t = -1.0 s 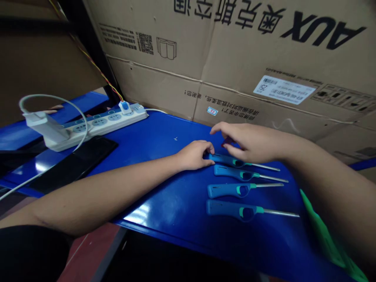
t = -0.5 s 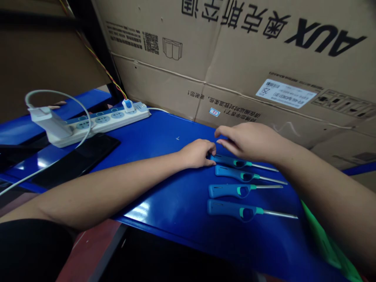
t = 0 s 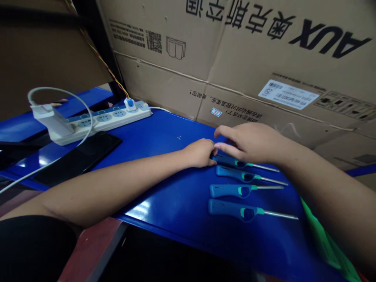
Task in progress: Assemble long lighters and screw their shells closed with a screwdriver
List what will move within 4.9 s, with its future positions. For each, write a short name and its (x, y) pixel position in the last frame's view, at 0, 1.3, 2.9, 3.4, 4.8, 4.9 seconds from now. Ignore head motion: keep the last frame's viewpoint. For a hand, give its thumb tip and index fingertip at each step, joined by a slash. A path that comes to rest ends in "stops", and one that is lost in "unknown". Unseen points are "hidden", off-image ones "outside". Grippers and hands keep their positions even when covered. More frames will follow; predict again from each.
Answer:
blue long lighter: (237, 163) (232, 163) (229, 163) (231, 162) (241, 165) (241, 165)
screwdriver with purple and red handle: (226, 143) hidden (224, 142) (237, 161) (262, 156) (287, 157)
left hand: (215, 164)/(214, 157) (212, 166)/(214, 159) (213, 167)/(215, 160) (215, 167)/(214, 159) (189, 134)/(187, 135) (212, 143)/(211, 133)
right hand: (221, 146)/(217, 140) (219, 153)/(217, 150) (220, 143)/(220, 142) (226, 164)/(227, 159) (250, 154)/(246, 147) (272, 155)/(265, 146)

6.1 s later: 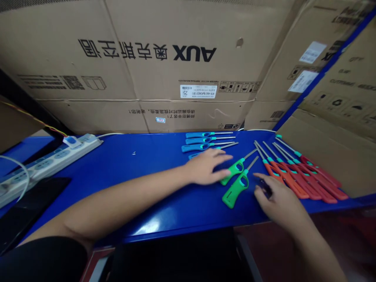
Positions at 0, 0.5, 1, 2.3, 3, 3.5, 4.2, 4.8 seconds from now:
green long lighter: (237, 168) (209, 166) (196, 171) (202, 172) (205, 172) (207, 173) (206, 173) (193, 174)
green long lighter: (242, 182) (215, 190) (201, 194) stops
screwdriver with purple and red handle: (264, 187) (238, 179) (185, 155) (173, 164) (173, 164) (163, 236) (189, 143) (183, 164)
left hand: (230, 173)/(232, 157) (192, 193)/(204, 180) (179, 182)/(180, 173) (178, 184)/(181, 174) (179, 184)/(182, 174) (179, 184)/(182, 175) (179, 184)/(182, 172) (179, 183)/(182, 172)
right hand: (255, 186)/(249, 176) (227, 175)/(221, 173) (174, 155)/(177, 158) (166, 164)/(171, 159) (174, 167)/(164, 167) (174, 223)/(164, 216) (180, 148)/(183, 149) (178, 170)/(178, 172)

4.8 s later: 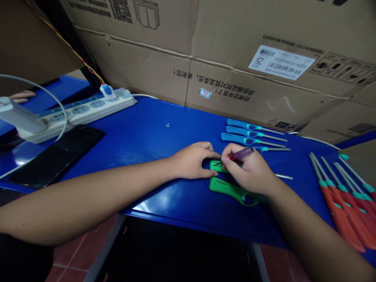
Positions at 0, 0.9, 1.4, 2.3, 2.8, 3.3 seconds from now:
green long lighter: (226, 167) (243, 172) (237, 172) stops
screwdriver with purple and red handle: (234, 157) (229, 151) (228, 155) (226, 154) (227, 154) (228, 152)
right hand: (224, 161)/(224, 164) (229, 155)/(232, 155) (224, 161)/(220, 156) (225, 155)/(221, 152) (226, 159)/(214, 152) (227, 155)/(220, 151)

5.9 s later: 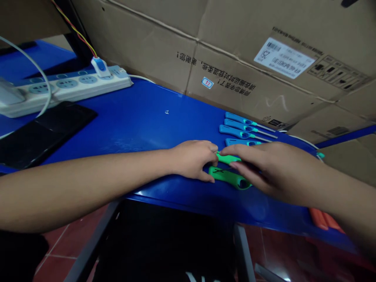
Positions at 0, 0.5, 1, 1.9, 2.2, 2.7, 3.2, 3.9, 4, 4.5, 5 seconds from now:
green long lighter: (241, 182) (238, 181) (241, 182) (237, 183) (237, 180) (214, 173) (214, 172) (227, 174) (230, 174) (231, 175) (234, 173)
screwdriver with purple and red handle: (233, 165) (235, 166) (235, 166) (225, 169) (227, 167) hidden hidden (234, 180) (237, 177) (229, 173) (233, 162)
right hand: (235, 168)/(225, 160) (237, 173)/(225, 160) (238, 175)/(221, 159) (234, 170)/(221, 165) (233, 169)/(224, 164) (240, 179)/(218, 174) (239, 180)/(220, 174) (241, 181)/(229, 177) (242, 180)/(228, 175) (241, 183)/(232, 178) (235, 165)/(223, 156)

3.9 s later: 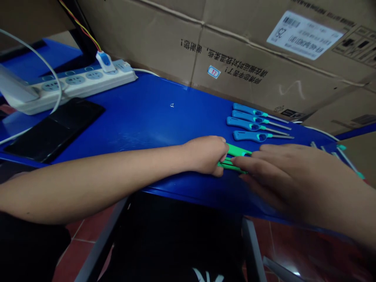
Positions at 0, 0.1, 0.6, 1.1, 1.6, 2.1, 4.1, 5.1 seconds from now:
green long lighter: (242, 153) (242, 153) (242, 153) (242, 153) (242, 153) (242, 153) (249, 150) (245, 148)
green long lighter: (235, 167) (237, 167) (239, 168) (242, 166) (250, 168) stops
screwdriver with purple and red handle: (243, 172) (246, 169) (237, 165) (242, 154) (249, 141) (277, 125) (235, 131) (240, 132)
left hand: (221, 171)/(220, 163) (221, 170)/(220, 162) (222, 171)/(220, 162) (220, 168)/(220, 161) (222, 167)/(222, 159) (221, 135)/(216, 136) (219, 150)/(221, 145) (219, 151)/(221, 142)
right hand: (251, 173)/(238, 169) (252, 172)/(237, 167) (251, 174)/(241, 170) (244, 156)/(231, 148) (249, 143)/(233, 126) (288, 117)/(288, 101) (232, 127)/(228, 124) (242, 136)/(230, 131)

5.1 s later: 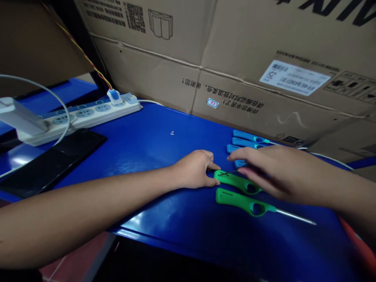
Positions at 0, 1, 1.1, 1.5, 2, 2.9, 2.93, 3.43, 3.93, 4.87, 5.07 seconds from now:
screwdriver with purple and red handle: (241, 169) (235, 165) (234, 164) (235, 165) (236, 169) (236, 166) (236, 165) (232, 170) stops
left hand: (220, 184)/(222, 173) (228, 178)/(228, 182) (228, 178)/(226, 184) (227, 181)/(230, 181) (222, 187)/(229, 175) (222, 186)/(225, 175) stops
right hand: (243, 174)/(230, 167) (231, 157)/(260, 168) (236, 162)/(262, 175) (233, 152)/(253, 166) (233, 162)/(254, 167) (231, 171)/(222, 164) (231, 171)/(222, 163) (228, 169)/(224, 165) (230, 169)/(227, 162) (232, 171)/(232, 168) (232, 174)/(226, 169)

